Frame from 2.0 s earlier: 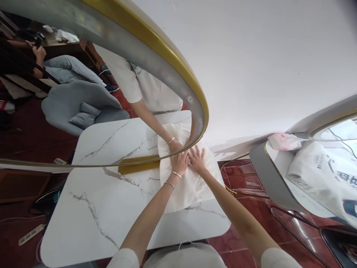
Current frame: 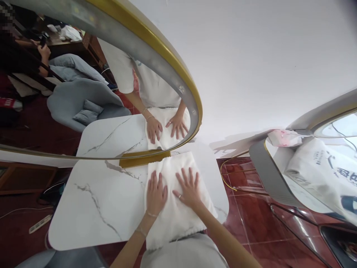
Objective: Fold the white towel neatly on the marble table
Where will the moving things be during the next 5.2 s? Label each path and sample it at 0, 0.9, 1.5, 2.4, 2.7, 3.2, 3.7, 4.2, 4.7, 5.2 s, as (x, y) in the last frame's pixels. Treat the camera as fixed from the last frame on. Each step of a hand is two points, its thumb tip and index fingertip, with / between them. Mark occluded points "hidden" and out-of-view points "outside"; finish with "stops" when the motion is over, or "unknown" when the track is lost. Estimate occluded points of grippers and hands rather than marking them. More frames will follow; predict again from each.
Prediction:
white towel: (176, 198) (163, 196) (114, 209) (118, 210) (112, 207) (110, 200) (106, 181) (84, 223) (113, 201) (120, 188)
left hand: (165, 185)/(161, 172) (170, 225)/(167, 205) (123, 232)/(117, 215) (118, 214)/(115, 200) (105, 180)/(103, 173) (111, 175)/(108, 165) (104, 162)/(105, 154) (79, 229)/(69, 216) (118, 195)/(118, 181) (126, 177)/(124, 165)
right hand: (175, 189)/(177, 173) (166, 175)/(169, 162) (115, 185)/(115, 172) (122, 188)/(124, 175) (122, 182)/(124, 176) (117, 176)/(117, 167) (107, 161)/(111, 153) (77, 214)/(71, 203) (123, 184)/(116, 177) (121, 173)/(115, 168)

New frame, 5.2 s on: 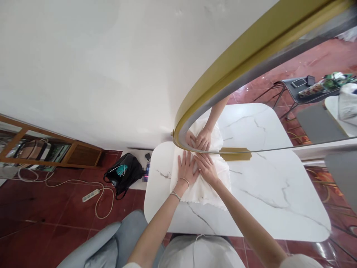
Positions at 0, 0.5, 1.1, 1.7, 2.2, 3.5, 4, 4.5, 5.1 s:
white towel: (200, 179) (202, 174) (202, 173) (201, 173) (232, 183) (230, 199) (233, 198) (233, 193) (233, 198)
left hand: (199, 168)/(195, 155) (203, 164)/(198, 148) (204, 161)/(200, 149) (199, 166)/(194, 150) (233, 172)/(227, 161) (227, 194)/(224, 181) (231, 194)/(231, 182) stops
right hand: (201, 164)/(194, 158) (216, 168)/(219, 159) (216, 167)/(218, 158) (216, 170)/(216, 160) (249, 180)/(248, 170) (248, 194)/(242, 185) (252, 195)/(249, 184) (250, 195)/(250, 184) (250, 194)/(246, 184)

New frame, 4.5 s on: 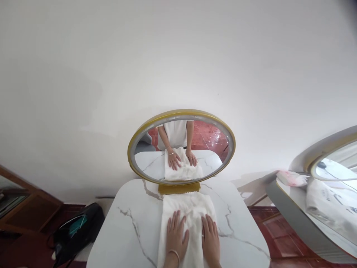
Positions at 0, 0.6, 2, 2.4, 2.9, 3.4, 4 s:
white towel: (190, 230) (189, 236) (207, 252) (211, 252) (209, 235) (211, 216) (223, 146)
left hand: (184, 230)/(185, 217) (184, 229)/(186, 216) (192, 224)/(197, 223) (205, 224)/(202, 227) (185, 204)/(183, 207) (178, 188)/(177, 192) (209, 118)/(206, 118)
right hand: (205, 232)/(201, 216) (204, 229)/(201, 218) (201, 222)/(198, 219) (209, 231)/(200, 227) (231, 218)/(243, 217) (243, 200)/(242, 205) (259, 143)/(260, 140)

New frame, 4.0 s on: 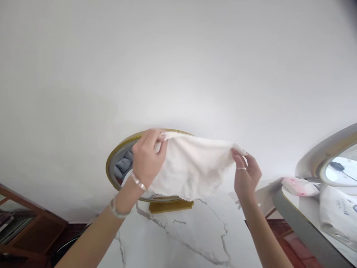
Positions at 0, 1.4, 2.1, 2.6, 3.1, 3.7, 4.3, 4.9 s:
white towel: (192, 165) (181, 156) (186, 190) (190, 172) (192, 175) (184, 192) (167, 166) (171, 209)
left hand: (168, 141)/(168, 140) (186, 138)/(187, 131) (179, 187)/(181, 188) (182, 168)/(185, 168) (183, 169)/(185, 165) (173, 192)/(175, 190) (153, 162)/(155, 156) (156, 211)/(160, 208)
right hand: (234, 158)/(238, 153) (202, 145)/(197, 143) (195, 191)/(197, 194) (205, 175)/(202, 179) (201, 175)/(196, 176) (197, 190)/(189, 191) (178, 163)/(169, 161) (181, 200)/(172, 204)

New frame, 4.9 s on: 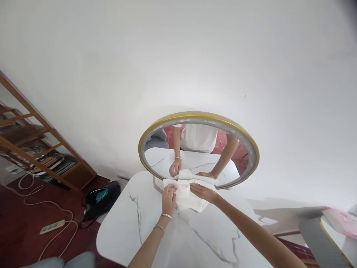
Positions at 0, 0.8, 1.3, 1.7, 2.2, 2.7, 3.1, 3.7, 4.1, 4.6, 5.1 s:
white towel: (187, 194) (178, 149) (178, 194) (174, 165) (168, 141) (153, 173) (174, 199) (152, 158) (176, 188) (206, 194) (212, 223)
left hand: (173, 191)/(176, 190) (162, 150)/(158, 146) (165, 190)/(165, 187) (159, 165)/(160, 161) (142, 128)/(140, 124) (144, 169)/(143, 166) (160, 192)/(157, 193) (142, 154)/(142, 151) unknown
right hand: (197, 189)/(188, 190) (189, 145)/(177, 137) (182, 189)/(171, 185) (186, 165)/(176, 159) (174, 129)/(165, 114) (142, 163)/(139, 158) (171, 189)/(161, 192) (154, 160)/(143, 155) (184, 190)/(174, 191) (217, 207)/(210, 203) (228, 218)/(232, 207)

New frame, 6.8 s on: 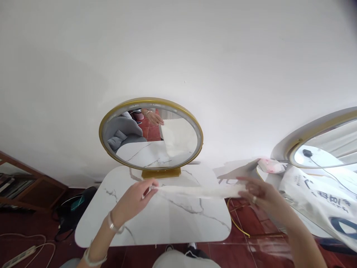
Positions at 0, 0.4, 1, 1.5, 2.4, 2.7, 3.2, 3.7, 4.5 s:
white towel: (198, 192) (201, 216) (189, 206) (193, 193) (203, 211) (202, 205) (200, 186) (201, 215) (185, 206)
left hand: (157, 188)/(157, 191) (166, 173)/(165, 174) (179, 183)/(179, 175) (184, 172)/(182, 166) (198, 188)/(196, 177) (206, 187)/(205, 177) (205, 192)/(205, 180) (198, 226)/(197, 209) (176, 185)/(171, 176)
right hand: (241, 195)/(237, 180) (235, 176)/(237, 168) (194, 189)/(195, 181) (188, 176)/(184, 169) (207, 199)/(207, 187) (209, 206)/(208, 192) (206, 188)/(205, 178) (208, 221)/(210, 204) (186, 189)/(187, 179)

